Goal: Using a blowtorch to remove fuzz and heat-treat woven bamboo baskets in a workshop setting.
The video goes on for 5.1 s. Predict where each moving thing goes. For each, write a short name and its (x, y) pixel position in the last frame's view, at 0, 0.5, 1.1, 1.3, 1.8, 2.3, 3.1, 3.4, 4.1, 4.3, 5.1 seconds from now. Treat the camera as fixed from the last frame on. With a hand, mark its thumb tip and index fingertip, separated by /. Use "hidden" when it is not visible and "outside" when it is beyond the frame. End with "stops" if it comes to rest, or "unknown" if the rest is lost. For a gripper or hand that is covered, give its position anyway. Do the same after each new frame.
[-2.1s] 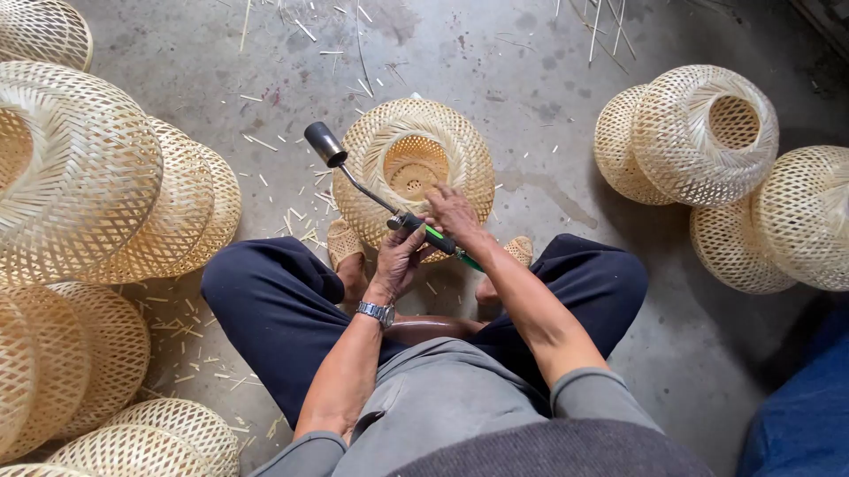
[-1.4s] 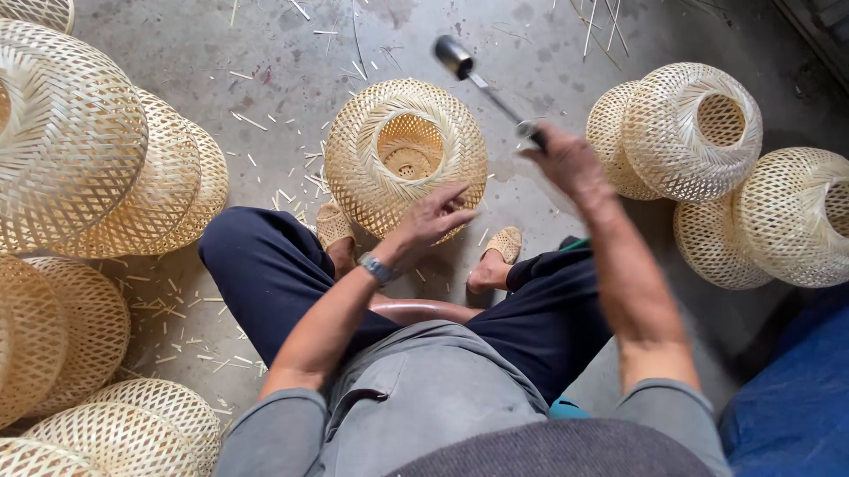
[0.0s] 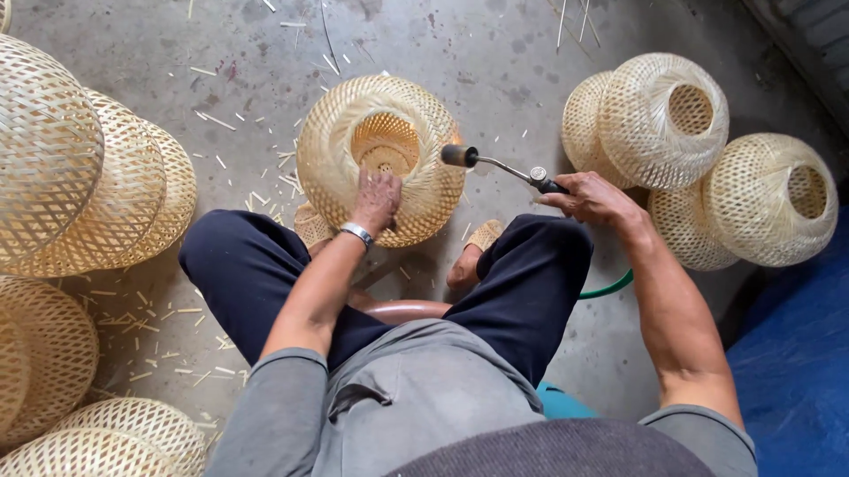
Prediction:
round woven bamboo basket: (381, 159) (380, 155) (382, 159) (381, 159) (379, 165) (382, 159) (382, 159) (382, 162) (381, 158) (387, 163) (384, 134)
left hand: (394, 214)/(393, 177) (389, 207)/(397, 175) (392, 208)/(395, 174) (415, 224)/(396, 167) (419, 222)/(396, 169) (412, 221)/(387, 167) (406, 217)/(390, 167) (414, 220)/(388, 161) (397, 211)/(389, 172) (389, 218)/(378, 169) (379, 189)/(384, 179)
right hand: (540, 198)/(565, 203) (533, 191)/(543, 188) (533, 197)/(535, 190) (527, 202)/(543, 208) (524, 205)/(540, 210) (534, 204)/(549, 211) (539, 211)/(558, 220) (532, 208)/(549, 218) (526, 214)/(541, 217) (536, 206)/(553, 212) (553, 209)/(562, 218)

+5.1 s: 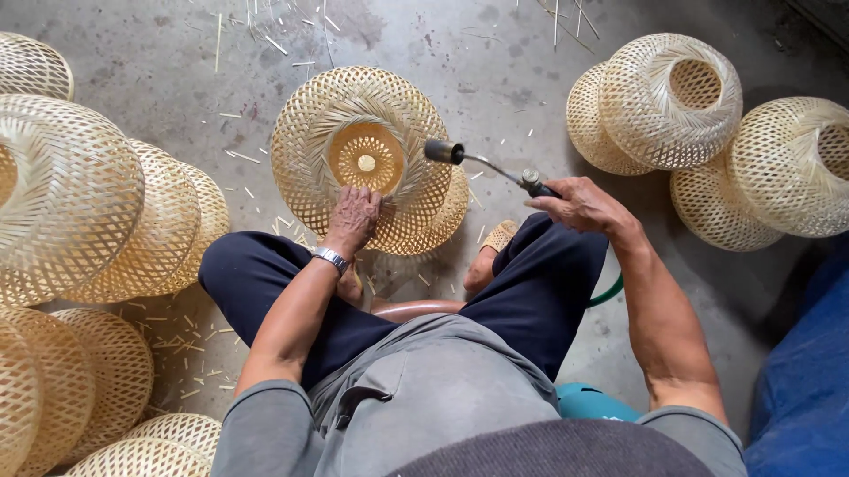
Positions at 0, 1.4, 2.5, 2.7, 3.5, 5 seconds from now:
gas blowtorch with green hose: (496, 168) (454, 185) (438, 161) (443, 153) (440, 131) (448, 159)
round woven bamboo basket: (362, 158) (377, 178) (362, 119) (377, 102) (380, 94) (421, 107)
left hand: (370, 209)/(374, 199) (393, 236)/(404, 201) (415, 210)/(408, 212) (405, 207)/(397, 211) (392, 192)/(388, 184) (382, 195)/(378, 198)
right hand: (530, 203)/(543, 210) (493, 218)/(503, 213) (462, 180)/(479, 180) (471, 163)/(479, 169) (475, 155)/(488, 152) (484, 184)/(496, 187)

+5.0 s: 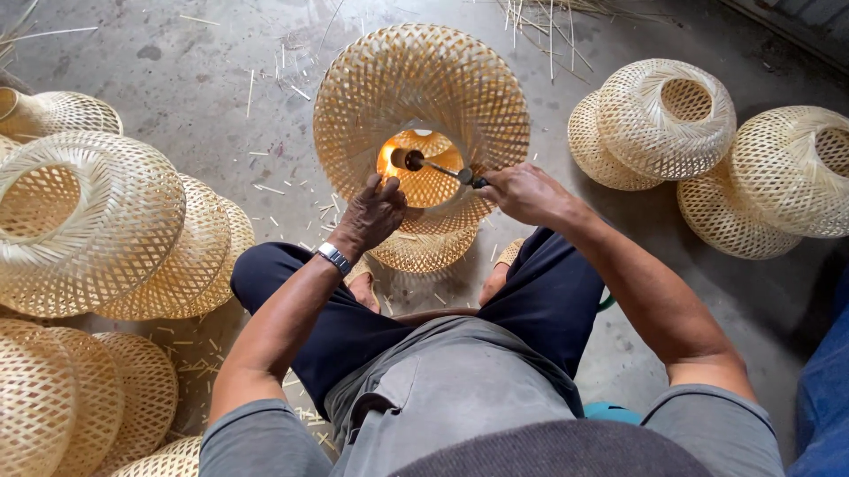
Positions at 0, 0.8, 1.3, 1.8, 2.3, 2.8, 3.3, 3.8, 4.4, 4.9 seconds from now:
gas blowtorch with green hose: (448, 171) (456, 167) (451, 165) (448, 169) (440, 171) (436, 176) (438, 172) (447, 160) (433, 161) (450, 181)
round woven bamboo basket: (422, 129) (442, 131) (431, 149) (422, 168) (389, 190) (364, 180) (374, 151) (375, 135) (376, 133) (382, 132)
left hand: (390, 209)/(387, 213) (400, 218)/(401, 217) (415, 224)/(410, 211) (426, 220)/(415, 211) (435, 226)/(427, 196) (438, 213)/(431, 206) (429, 217)/(422, 218) (412, 220)/(403, 219) (407, 215)/(401, 210) (408, 215)/(403, 208)
right hand: (482, 191)/(494, 194) (496, 181)/(507, 207) (497, 183)/(498, 204) (490, 193)/(480, 185) (478, 208)/(481, 183) (467, 210)/(479, 194) (466, 179)/(472, 182) (465, 168)/(481, 172) (459, 174)/(472, 172) (471, 186)/(475, 188)

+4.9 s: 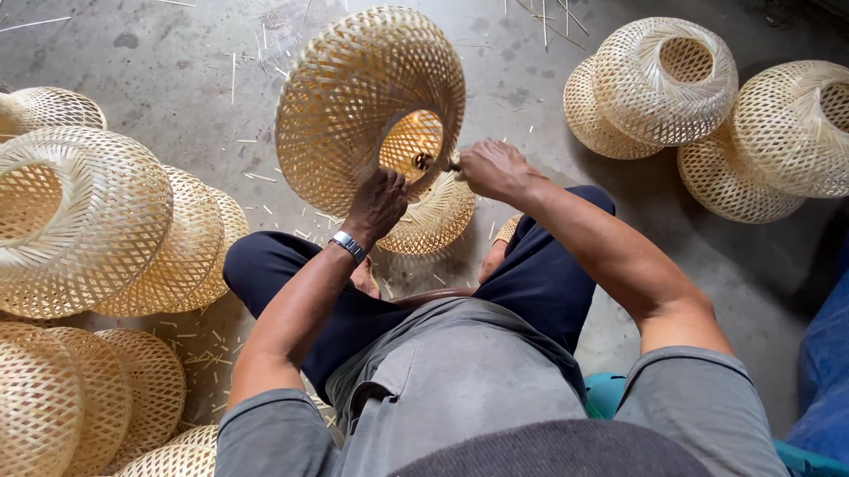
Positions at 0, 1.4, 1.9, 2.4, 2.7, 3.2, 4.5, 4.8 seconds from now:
round woven bamboo basket: (370, 114) (441, 142) (435, 152) (419, 176) (391, 179) (361, 142) (374, 127) (375, 130)
left hand: (401, 200)/(396, 193) (399, 207)/(396, 207) (409, 217)/(406, 208) (423, 222)/(417, 205) (431, 217)/(426, 198) (431, 200)/(424, 203) (395, 216)/(388, 217) (399, 215)/(388, 215)
right hand: (463, 167)/(468, 169) (467, 186)/(470, 181) (471, 188)/(485, 185) (473, 182)/(487, 176) (474, 184)/(487, 170) (468, 185)/(485, 183) (463, 173)/(486, 181) (458, 177)/(468, 178)

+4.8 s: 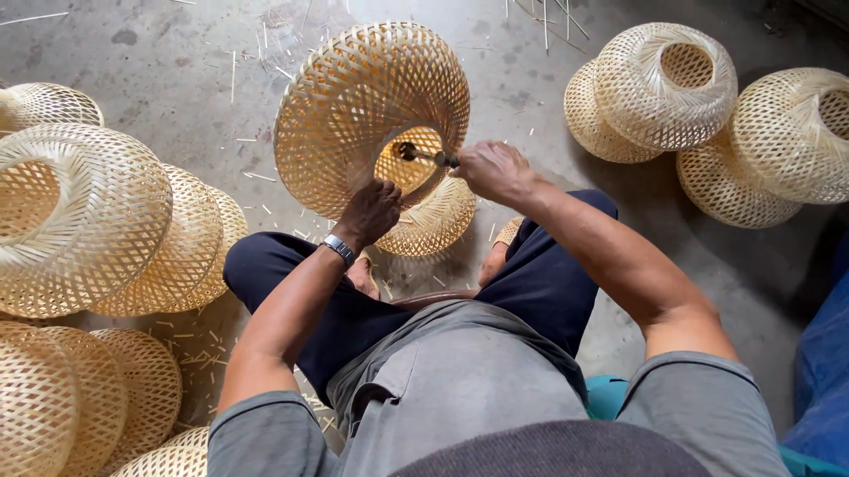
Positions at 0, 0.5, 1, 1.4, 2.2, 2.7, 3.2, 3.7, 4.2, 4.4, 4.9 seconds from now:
gas blowtorch with green hose: (432, 156) (442, 177) (439, 168) (458, 125) (473, 166) (485, 178) (460, 191) (467, 185) (458, 176) (455, 183) (460, 168)
round woven bamboo basket: (371, 122) (383, 119) (423, 127) (412, 128) (321, 111) (336, 128) (298, 91) (297, 106) (291, 113) (301, 125) (302, 127)
left hand: (395, 209)/(385, 209) (403, 211)/(397, 206) (413, 223)/(430, 210) (426, 210)/(444, 194) (378, 160)/(368, 151) (258, 88)/(288, 70) (256, 107)/(270, 97) (229, 103)/(253, 82) (243, 120)/(250, 107) (242, 123)/(248, 111) (255, 133)/(268, 118)
right hand: (455, 170)/(465, 171) (464, 172)/(454, 169) (469, 175)/(467, 193) (480, 159)/(474, 141) (523, 219)/(515, 198) (527, 229)/(521, 211) (497, 237)/(496, 236) (504, 228)/(498, 225) (492, 228)/(488, 220) (492, 227)/(488, 221) (493, 219)/(489, 210)

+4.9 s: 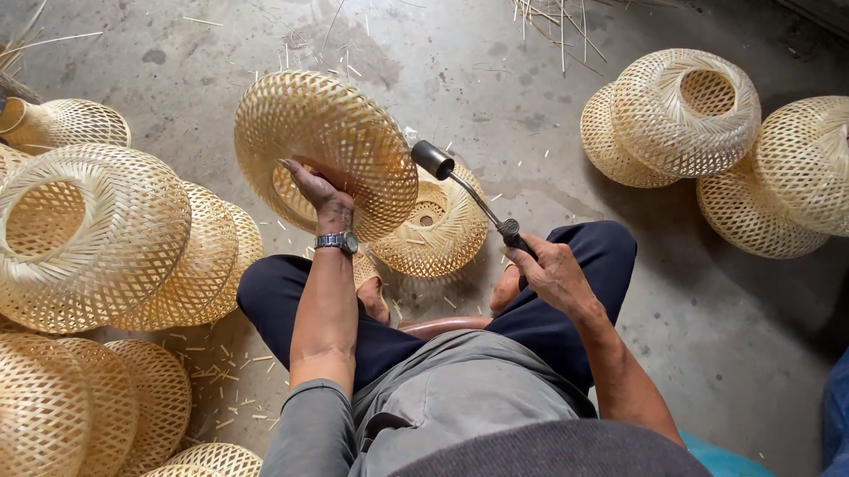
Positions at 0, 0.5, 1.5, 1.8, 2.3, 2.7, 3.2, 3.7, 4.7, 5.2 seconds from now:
gas blowtorch with green hose: (478, 200) (464, 203) (461, 211) (486, 194) (478, 196) (491, 181) (497, 184) (487, 188) (493, 171) (548, 135)
round woven bamboo basket: (325, 156) (331, 162) (349, 201) (351, 196) (351, 192) (360, 195) (364, 199) (370, 204) (384, 204) (393, 192)
left hand: (281, 163)/(293, 147) (284, 169)/(308, 148) (299, 187)/(336, 179) (300, 186)/(333, 172) (305, 180)/(334, 166) (314, 183)/(346, 176) (325, 185)/(356, 181) (334, 189)/(368, 188) (360, 192)/(374, 201) (366, 197)/(366, 205)
right hand: (511, 251)/(507, 241) (503, 249)/(505, 249) (506, 243)/(512, 238) (523, 230)/(533, 227) (529, 227)/(526, 225) (529, 217)/(535, 220) (537, 217)/(541, 222) (529, 217)/(529, 218) (544, 193)/(552, 203) (618, 158)/(627, 180)

